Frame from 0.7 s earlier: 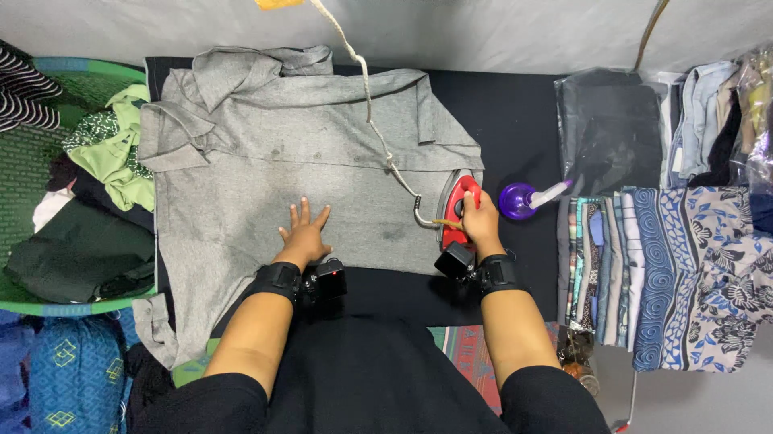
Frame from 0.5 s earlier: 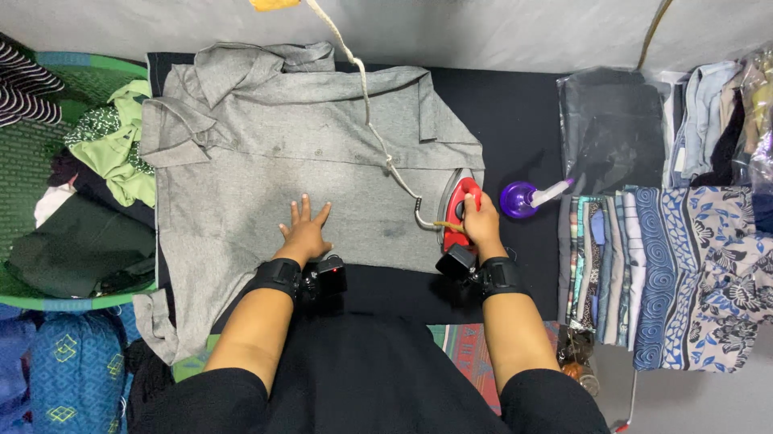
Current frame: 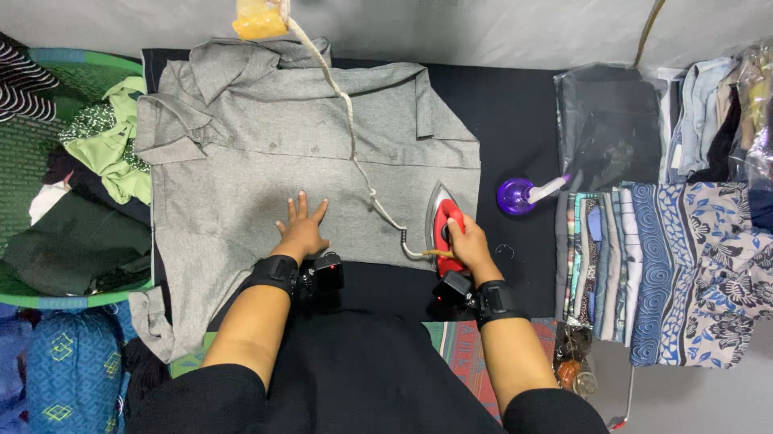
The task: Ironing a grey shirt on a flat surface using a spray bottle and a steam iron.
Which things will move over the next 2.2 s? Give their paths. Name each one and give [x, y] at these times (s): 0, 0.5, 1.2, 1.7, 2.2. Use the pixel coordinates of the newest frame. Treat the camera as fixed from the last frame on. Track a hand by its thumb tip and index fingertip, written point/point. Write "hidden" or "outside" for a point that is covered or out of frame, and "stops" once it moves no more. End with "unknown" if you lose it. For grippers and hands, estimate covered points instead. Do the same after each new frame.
red steam iron: [446, 227] [446, 203] [453, 206] [456, 215] [462, 237]
right hand: [450, 220]/[449, 214] [455, 187]/[456, 186] [464, 189]/[472, 192] [469, 201]/[473, 204] [470, 229]/[474, 228]

